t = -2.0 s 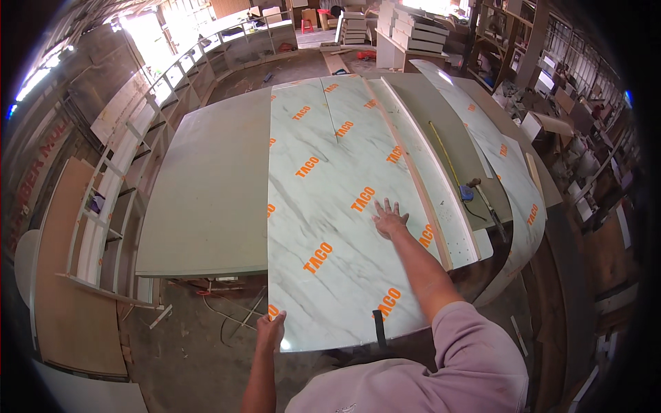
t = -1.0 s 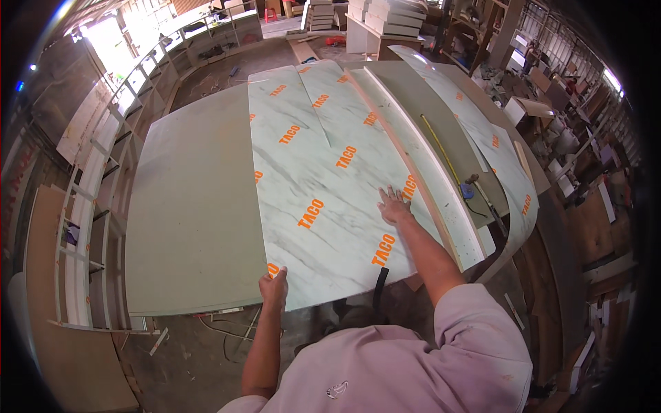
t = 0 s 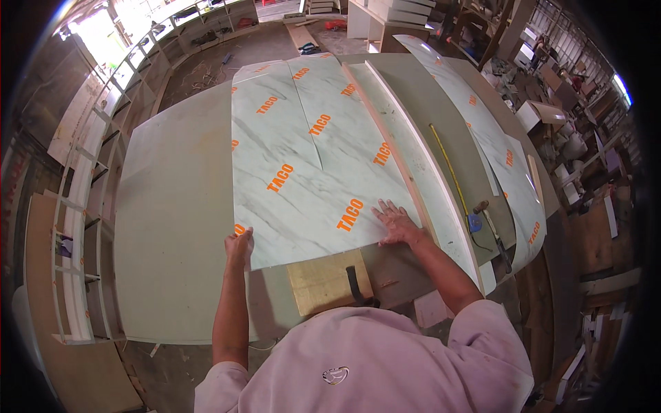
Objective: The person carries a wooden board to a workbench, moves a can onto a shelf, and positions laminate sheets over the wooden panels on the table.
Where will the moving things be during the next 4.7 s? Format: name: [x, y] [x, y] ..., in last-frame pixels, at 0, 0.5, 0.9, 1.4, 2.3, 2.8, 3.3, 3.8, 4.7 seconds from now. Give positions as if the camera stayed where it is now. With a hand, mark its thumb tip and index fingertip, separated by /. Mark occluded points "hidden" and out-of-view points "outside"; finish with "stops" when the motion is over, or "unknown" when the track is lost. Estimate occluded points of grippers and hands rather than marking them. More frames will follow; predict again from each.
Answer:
marble-pattern TACO laminate strip: [275, 139] [272, 137] [270, 132] [269, 127] [269, 120] [269, 116] [235, 141] [205, 223] [206, 270]
marble-pattern TACO laminate strip: [349, 129] [331, 107] [320, 98] [313, 91] [314, 83] [309, 75] [325, 42] [464, 83] [551, 223]
left hand: [249, 229]/[247, 237] [246, 209]/[244, 218] [245, 193]/[242, 202] [243, 178]/[239, 187] [241, 161]/[234, 171] [237, 151]/[233, 161] [193, 195]/[192, 206] [197, 340]/[198, 342] [243, 402]/[239, 400]
right hand: [382, 247]/[374, 208] [369, 228]/[364, 190] [363, 211]/[359, 174] [356, 194]/[352, 159] [349, 177]/[346, 144] [350, 166]/[347, 148] [376, 45]/[367, 36] [554, 108]/[554, 90] unknown

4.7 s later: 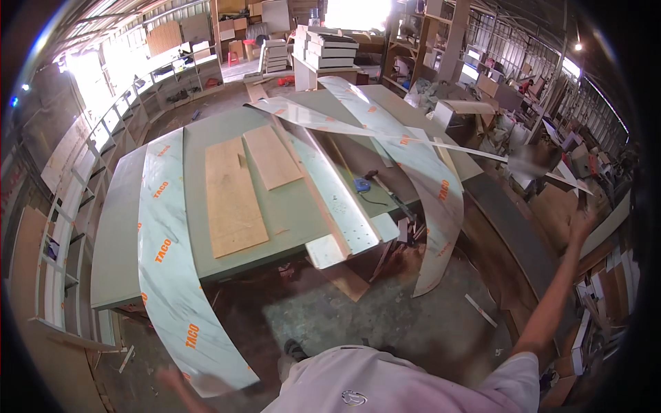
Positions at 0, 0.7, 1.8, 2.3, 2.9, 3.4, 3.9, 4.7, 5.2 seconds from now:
marble-pattern TACO laminate strip: [165, 237] [165, 237] [165, 237] [165, 237] [165, 237] [165, 237] [170, 254] [179, 253] [181, 274]
marble-pattern TACO laminate strip: [398, 139] [455, 246] [489, 189] [445, 193] [415, 151] stops
left hand: [173, 361]/[172, 362] [410, 222]/[395, 232] [454, 199]/[455, 206] [422, 178]/[420, 183] [395, 278]/[396, 284] [262, 371]/[267, 375] [161, 334]/[161, 339] [167, 336]/[164, 332] [186, 377]/[181, 373]
right hand: [579, 192]/[579, 183] [583, 309]/[584, 301] [562, 334]/[561, 332] [556, 336]/[554, 335] [480, 343]/[477, 344] [413, 331]/[412, 334] [274, 321]/[276, 316] [242, 339]/[246, 335] [260, 373]/[264, 369]

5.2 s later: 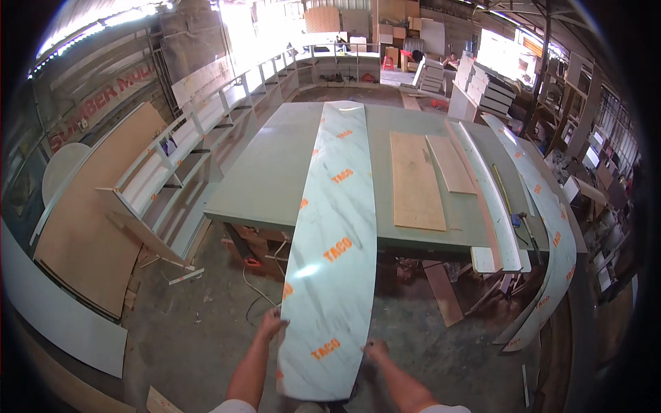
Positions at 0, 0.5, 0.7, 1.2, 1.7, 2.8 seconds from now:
marble-pattern TACO laminate strip: [336, 227] [337, 224] [336, 224] [337, 223] [339, 222] [351, 226]
left hand: [290, 322]/[286, 316] [285, 337]/[278, 333] [282, 340]/[274, 336] [287, 334]/[280, 335] [289, 327]/[288, 331] [299, 281]/[300, 281]
right hand: [362, 348]/[367, 346] [363, 304]/[366, 304] [362, 312]/[367, 310] [360, 338]/[366, 335] [382, 386]/[389, 385] [402, 401]/[404, 400]

